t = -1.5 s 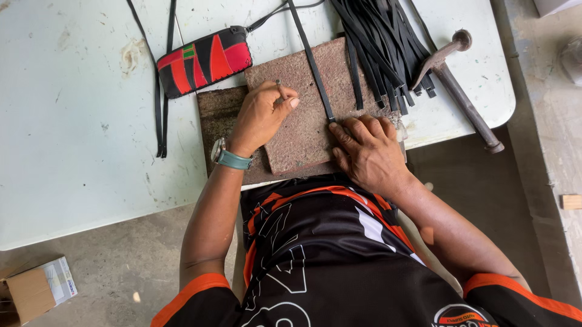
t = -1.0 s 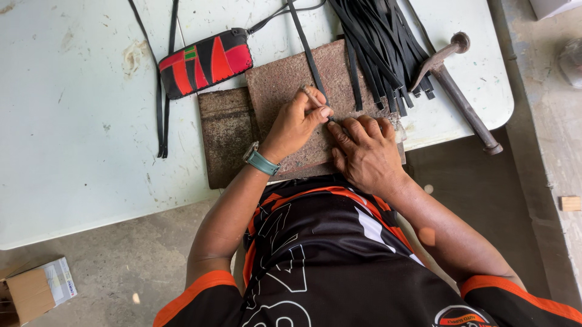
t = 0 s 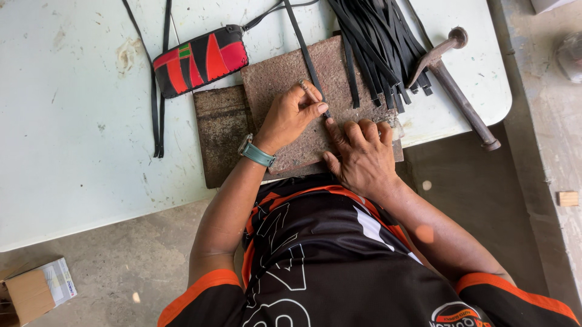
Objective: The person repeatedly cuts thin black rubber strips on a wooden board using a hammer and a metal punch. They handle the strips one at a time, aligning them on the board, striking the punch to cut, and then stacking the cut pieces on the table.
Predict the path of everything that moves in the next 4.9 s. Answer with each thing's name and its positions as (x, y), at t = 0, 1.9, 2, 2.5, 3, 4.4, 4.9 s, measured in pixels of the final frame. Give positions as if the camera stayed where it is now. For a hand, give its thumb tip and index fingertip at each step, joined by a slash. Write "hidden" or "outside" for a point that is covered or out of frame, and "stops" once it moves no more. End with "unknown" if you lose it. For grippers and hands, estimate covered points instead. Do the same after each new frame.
metal hammer: (454, 88) outside outside (495, 53) (498, 68) (497, 76) (503, 82)
metal punch: (313, 96) (330, 94) (331, 100) (254, 59) (262, 54) (287, 39) (313, 63)
black rubber strip: (306, 55) (292, 13) (292, 13) (295, 13) (309, 16) (309, 7) (321, 16)
left hand: (327, 105)/(318, 102) (332, 106)/(337, 94) (334, 102)/(332, 96) (266, 64)/(268, 65) (271, 58)/(273, 57) (285, 41)/(290, 36) (310, 61)/(318, 59)
right hand: (324, 155)/(329, 119) outside/(578, 51) (536, 63)/(526, 60) (478, 71)/(498, 44) (478, 72)/(494, 48) (435, 73)/(452, 42) (329, 94)/(329, 64)

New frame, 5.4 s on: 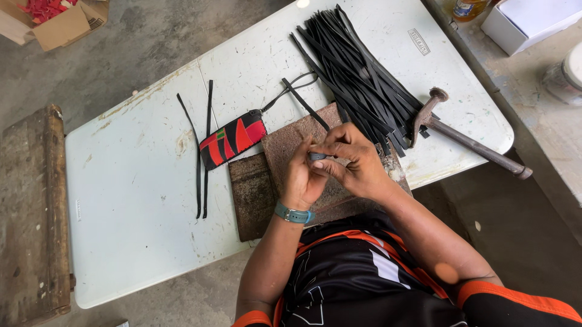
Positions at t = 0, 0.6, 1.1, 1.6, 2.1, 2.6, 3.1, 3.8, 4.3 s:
metal punch: (311, 151) (311, 126) (300, 126) (298, 127) (292, 130) (292, 131) (292, 126) (153, 98) (176, 175)
red and black pouch: (233, 139) (233, 139) (233, 139) (233, 139) (233, 139) (233, 139) (233, 139) (233, 139) (224, 151)
black rubber strip: (314, 114) (320, 132) (308, 127) (306, 128) (300, 130) (300, 132) (303, 127) (200, 140) (181, 136)
left hand: (307, 142)/(314, 147) (323, 140)/(334, 134) (323, 132)/(322, 139) (320, 133)/(320, 140) (311, 137)/(317, 134) (311, 138)/(317, 138) (310, 137)/(317, 133) (173, 114)/(176, 116) (184, 179)/(181, 184)
right hand: (317, 168)/(313, 149) (345, 148)/(346, 136) (358, 149)/(352, 131) (376, 139)/(349, 130) (351, 158)/(348, 138) (350, 160)/(346, 147) (351, 158)/(344, 152) (236, 205)/(231, 194) (233, 166)/(218, 143)

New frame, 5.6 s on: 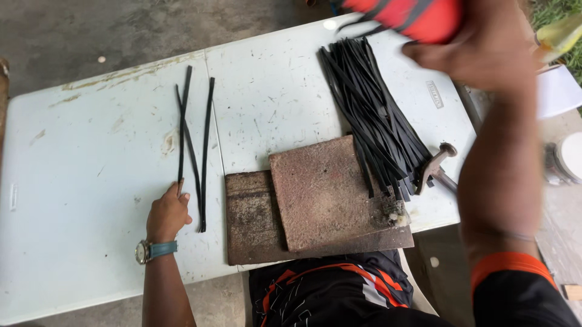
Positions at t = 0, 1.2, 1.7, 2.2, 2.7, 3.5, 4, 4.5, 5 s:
metal punch: (179, 189) (195, 165) (195, 178) (200, 202) (218, 207) (206, 223) (313, 200) (324, 209) (320, 188)
red and black pouch: (405, 14) (449, 82) stops
black rubber strip: (183, 123) (181, 114) (196, 138) stops
black rubber strip: hidden hidden hidden hidden hidden hidden (315, 122) (320, 140) (317, 140)
bundle of black rubber strips: (375, 114) (367, 95) (354, 94) (383, 118) stops
left hand: (185, 194)/(177, 186) (197, 170)/(195, 161) (199, 180)/(197, 172) (203, 204)/(199, 192) (228, 212)/(228, 203) (209, 221)/(216, 214) (318, 201)/(316, 194) (336, 209)/(336, 201) (342, 187)/(341, 187)
right hand: (409, 62)/(430, 1) (341, 82)/(384, 41) (332, 89)/(349, 45) (374, 98)/(396, 50) (395, 183)/(404, 161) (368, 159)/(374, 134) (334, 191)/(329, 181) (354, 197)/(351, 185) (356, 197)/(353, 182)

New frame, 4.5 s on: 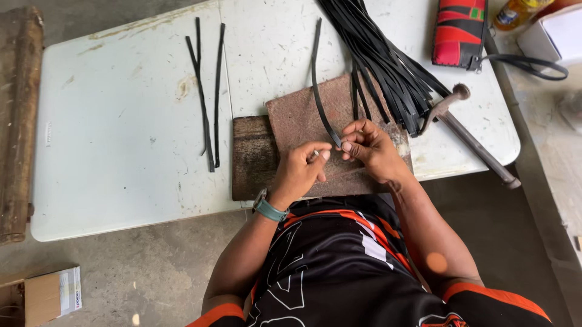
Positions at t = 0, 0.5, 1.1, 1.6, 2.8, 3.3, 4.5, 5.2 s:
metal hammer: (467, 136) (467, 136) (467, 136) (467, 136) (467, 136) (467, 136) (467, 136) (485, 104)
metal punch: (315, 155) (311, 133) (332, 143) (329, 157) (314, 148) (320, 154) (326, 152) (337, 161)
black rubber strip: (316, 86) (315, 83) (291, 83) (316, 94) (311, 108) stops
left hand: (327, 154)/(328, 148) (333, 132)/(334, 133) (334, 145)/(333, 144) (335, 163)/(328, 167) (323, 154)/(318, 148) (329, 161)/(323, 153) (331, 164)/(328, 159) (339, 165)/(333, 168)
right hand: (346, 144)/(345, 133) (349, 145)/(346, 129) (343, 146)/(345, 131) (357, 175)/(347, 160) (351, 194)/(333, 172) (355, 199)/(346, 182) (453, 148)/(468, 128) (478, 116)/(498, 111)

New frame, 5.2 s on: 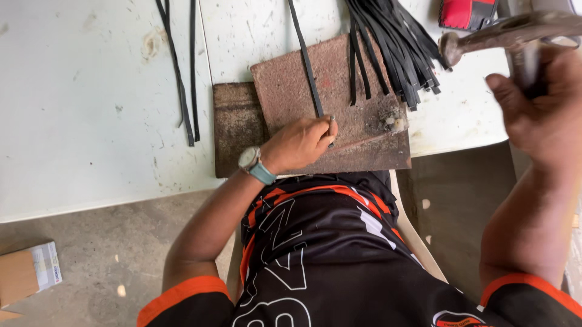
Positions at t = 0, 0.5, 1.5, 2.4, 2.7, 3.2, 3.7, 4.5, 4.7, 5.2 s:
metal hammer: (526, 62) (420, 57) (497, 85) outside outside (485, 70) (488, 70) (485, 87) stops
metal punch: (332, 127) (327, 120) (267, 75) (330, 113) (331, 116) (317, 107) (275, 64) (304, 70) (294, 66) (273, 84)
black rubber strip: (308, 67) (308, 67) (301, 39) (298, 45) (275, 73) (255, 74) (239, 101) (269, 102) (272, 106) (324, 53)
left hand: (333, 131)/(327, 135) (333, 131)/(329, 126) (269, 77)/(276, 76) (330, 116)/(327, 119) (337, 125)/(331, 123) (321, 110)/(321, 108) (273, 70)/(281, 65) (301, 78)/(314, 73) (293, 67)/(304, 73) (311, 84)/(321, 90)
right hand: (499, 75)/(523, 69) (429, 73)/(431, 59) (483, 95)/(502, 83) (547, 71)/(568, 56) (502, 77)/(528, 56) (462, 87)/(483, 76) (475, 78)/(490, 52) (331, 100)/(322, 80) (324, 105)/(320, 103) (342, 111)/(352, 106)

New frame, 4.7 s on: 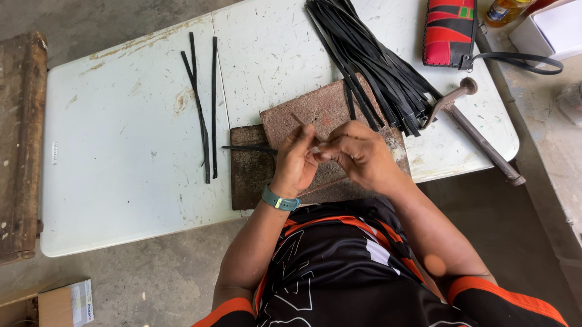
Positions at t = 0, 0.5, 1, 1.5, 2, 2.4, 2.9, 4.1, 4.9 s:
metal punch: (303, 125) (286, 140) (285, 144) (282, 147) (186, 147) (201, 105) (363, 131) (305, 197) (328, 194)
black rubber strip: (271, 150) (301, 117) (301, 113) (292, 117) (220, 161) (202, 132) (229, 117) stops
black rubber strip: hidden hidden hidden hidden hidden hidden (366, 90) (321, 102) (324, 111)
left hand: (302, 126)/(311, 130) (317, 138)/(325, 143) (321, 135)/(324, 141) (316, 134)/(317, 141) (213, 127)/(225, 127) (210, 106)/(206, 114) (366, 136)/(354, 131) (326, 170)/(323, 162) (340, 176)/(338, 171)
right hand: (327, 154)/(324, 153) (344, 158)/(352, 154) (336, 163)/(348, 140) (348, 151)/(339, 137) (311, 207)/(305, 204) (253, 224)/(243, 204) (390, 118)/(391, 104) (329, 154)/(329, 147) (339, 169)/(339, 162)

